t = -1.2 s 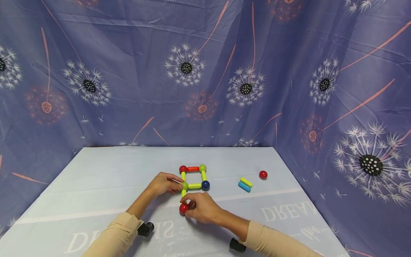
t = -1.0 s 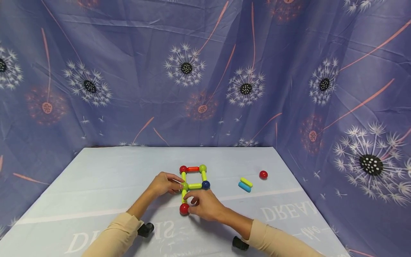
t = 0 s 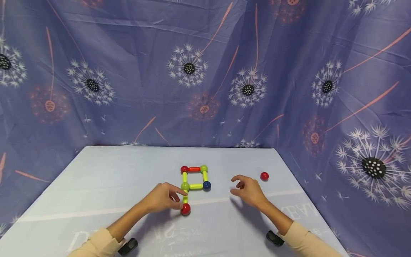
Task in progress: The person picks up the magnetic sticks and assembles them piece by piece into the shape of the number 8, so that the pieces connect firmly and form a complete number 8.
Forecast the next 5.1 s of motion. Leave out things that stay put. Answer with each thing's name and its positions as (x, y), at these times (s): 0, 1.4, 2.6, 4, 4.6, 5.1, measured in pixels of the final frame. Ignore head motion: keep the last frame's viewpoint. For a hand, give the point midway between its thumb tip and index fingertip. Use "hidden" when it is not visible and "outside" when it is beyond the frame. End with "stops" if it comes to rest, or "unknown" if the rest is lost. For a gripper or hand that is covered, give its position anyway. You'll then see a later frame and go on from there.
light blue magnetic stick: hidden (244, 190) (222, 195) (198, 208) stops
right hand: (232, 188) (245, 193) (221, 198) (197, 211) (197, 209) (209, 197)

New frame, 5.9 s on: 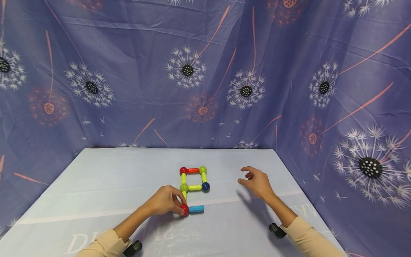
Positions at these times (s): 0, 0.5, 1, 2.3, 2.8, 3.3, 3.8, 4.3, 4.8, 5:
red magnetic ball: (263, 177) (263, 177) (263, 177) (263, 177) (257, 176) (237, 182) (225, 191) (218, 197) (213, 205) (212, 206)
right hand: (240, 177) (255, 175) (263, 175) (263, 178) (257, 177) (237, 183) (224, 193) (216, 201) (211, 209) (210, 210)

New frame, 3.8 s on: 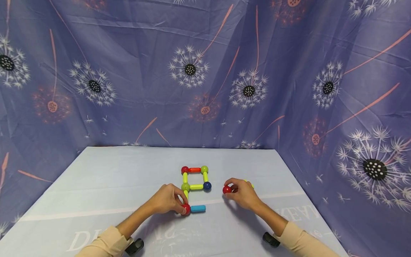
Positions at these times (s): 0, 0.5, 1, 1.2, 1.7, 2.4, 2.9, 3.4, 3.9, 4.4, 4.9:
red magnetic ball: (227, 191) (220, 197) (215, 205) (214, 205) (210, 207) stops
right hand: (226, 193) (217, 200) (213, 208) (211, 209) (208, 211) (219, 200) (240, 182) (248, 182) (248, 185) (246, 185) (243, 183)

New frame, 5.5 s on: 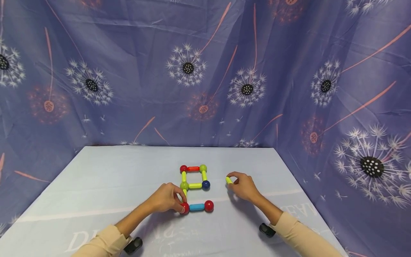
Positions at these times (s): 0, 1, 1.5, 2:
yellow-green magnetic stick: (230, 182) (212, 189) (208, 192) (207, 194)
right hand: (228, 183) (210, 188) (207, 192) (206, 191)

